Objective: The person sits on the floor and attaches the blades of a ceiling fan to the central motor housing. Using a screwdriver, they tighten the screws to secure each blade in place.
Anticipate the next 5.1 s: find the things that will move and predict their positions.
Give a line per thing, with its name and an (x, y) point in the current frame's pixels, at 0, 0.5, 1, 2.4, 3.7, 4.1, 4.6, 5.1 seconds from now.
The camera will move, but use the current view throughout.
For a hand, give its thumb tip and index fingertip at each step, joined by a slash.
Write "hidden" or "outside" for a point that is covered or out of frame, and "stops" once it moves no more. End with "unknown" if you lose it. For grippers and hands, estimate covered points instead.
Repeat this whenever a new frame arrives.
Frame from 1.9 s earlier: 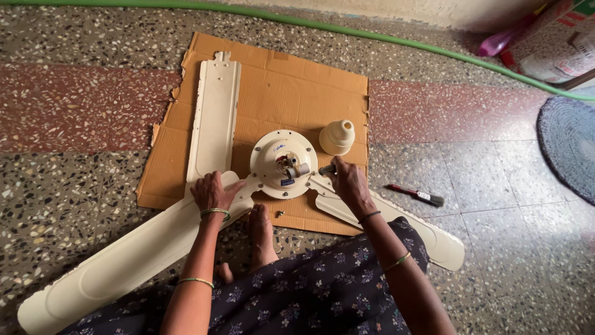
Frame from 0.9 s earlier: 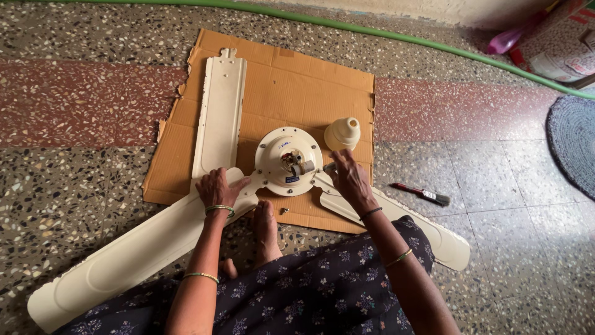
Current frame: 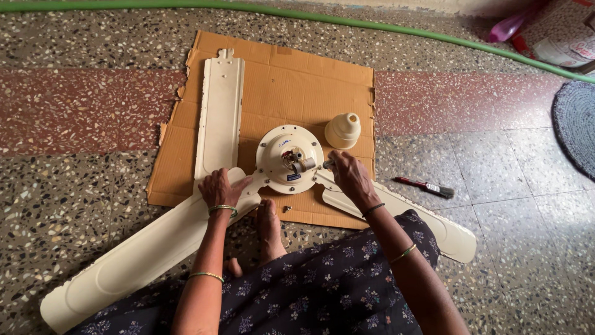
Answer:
dark green-handled screwdriver: (327, 165) (331, 164) (330, 166) (327, 172) (326, 176) stops
right hand: (329, 165)/(332, 158) (331, 166)/(336, 154) (330, 164)/(337, 159) (327, 170)/(333, 157) (321, 179)/(331, 165) (323, 177)/(331, 165) (324, 177)/(330, 168) (320, 174)/(329, 167)

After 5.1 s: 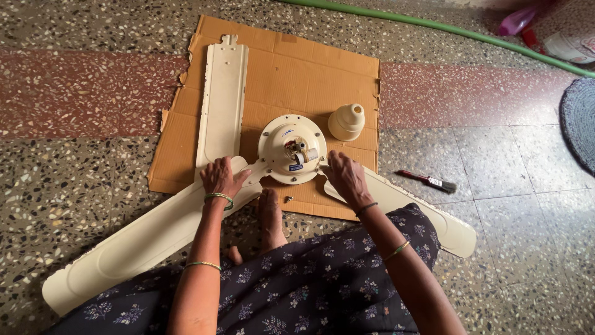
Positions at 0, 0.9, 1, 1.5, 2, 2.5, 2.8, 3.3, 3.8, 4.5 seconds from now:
right hand: (323, 166)/(332, 159) (322, 167)/(328, 154) (319, 167)/(329, 158) (321, 165)/(333, 151) (326, 165)/(333, 163) (327, 162)/(335, 158) (325, 166)/(335, 164) (327, 169)/(334, 161) (327, 174)/(331, 168) (306, 235)/(295, 227)

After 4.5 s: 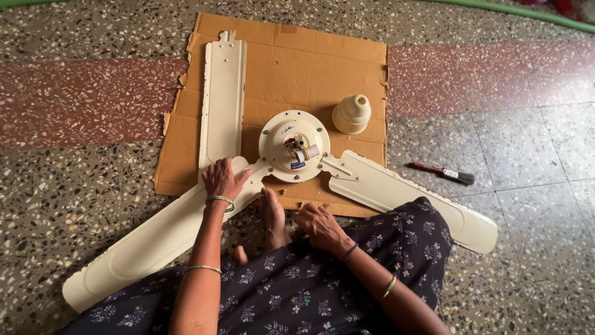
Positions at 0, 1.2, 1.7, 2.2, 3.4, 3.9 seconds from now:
dark green-handled screwdriver: hidden (356, 135) (351, 138) (351, 137) (328, 138) (322, 133)
left hand: (250, 172)/(230, 159) (305, 196)/(305, 193) (308, 193)/(307, 193) (319, 199)/(316, 189) (312, 241)/(299, 241) (311, 251)/(296, 252)
right hand: (310, 230)/(299, 222) (353, 140)/(361, 120) (350, 143)/(355, 123) (349, 142)/(354, 124) (329, 126)/(331, 121) (326, 131)/(325, 117)

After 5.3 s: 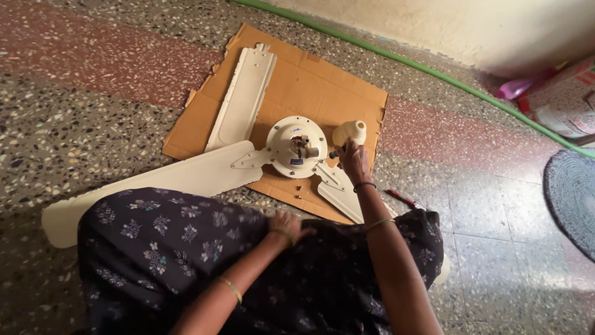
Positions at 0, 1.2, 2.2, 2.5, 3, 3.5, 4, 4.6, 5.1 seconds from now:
dark green-handled screwdriver: (337, 154) (336, 142) (339, 139) (339, 138) (340, 143) (340, 141) (341, 143) (341, 141) (340, 146)
left hand: (319, 230)/(298, 211) (307, 210)/(293, 218) (293, 170)/(282, 168) (290, 165)/(288, 163) stops
right hand: (335, 145)/(344, 147) (339, 141)/(342, 133) (342, 142)/(343, 135) (341, 140)/(342, 133) (341, 142)/(346, 136) (339, 144)/(344, 135) (341, 145)/(347, 141) (340, 142)/(344, 137) (342, 147)/(349, 147)

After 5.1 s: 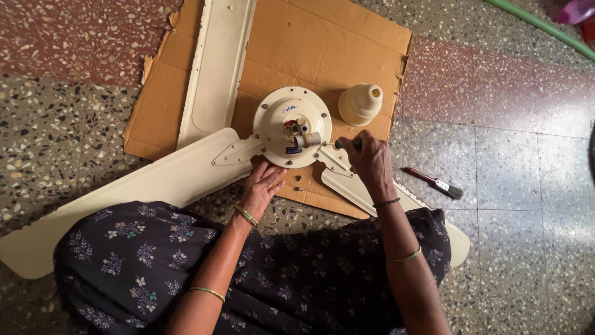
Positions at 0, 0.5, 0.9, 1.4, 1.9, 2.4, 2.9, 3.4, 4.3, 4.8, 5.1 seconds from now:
right hand: (345, 146)/(354, 146) (340, 146)/(349, 137) (340, 147)/(349, 138) (344, 144)/(353, 138) (344, 143)/(350, 143) (346, 148)/(352, 141) (339, 147)/(348, 142) (339, 151)/(348, 148) (334, 151)/(340, 139) (345, 141)/(353, 139) (349, 142)/(357, 137)

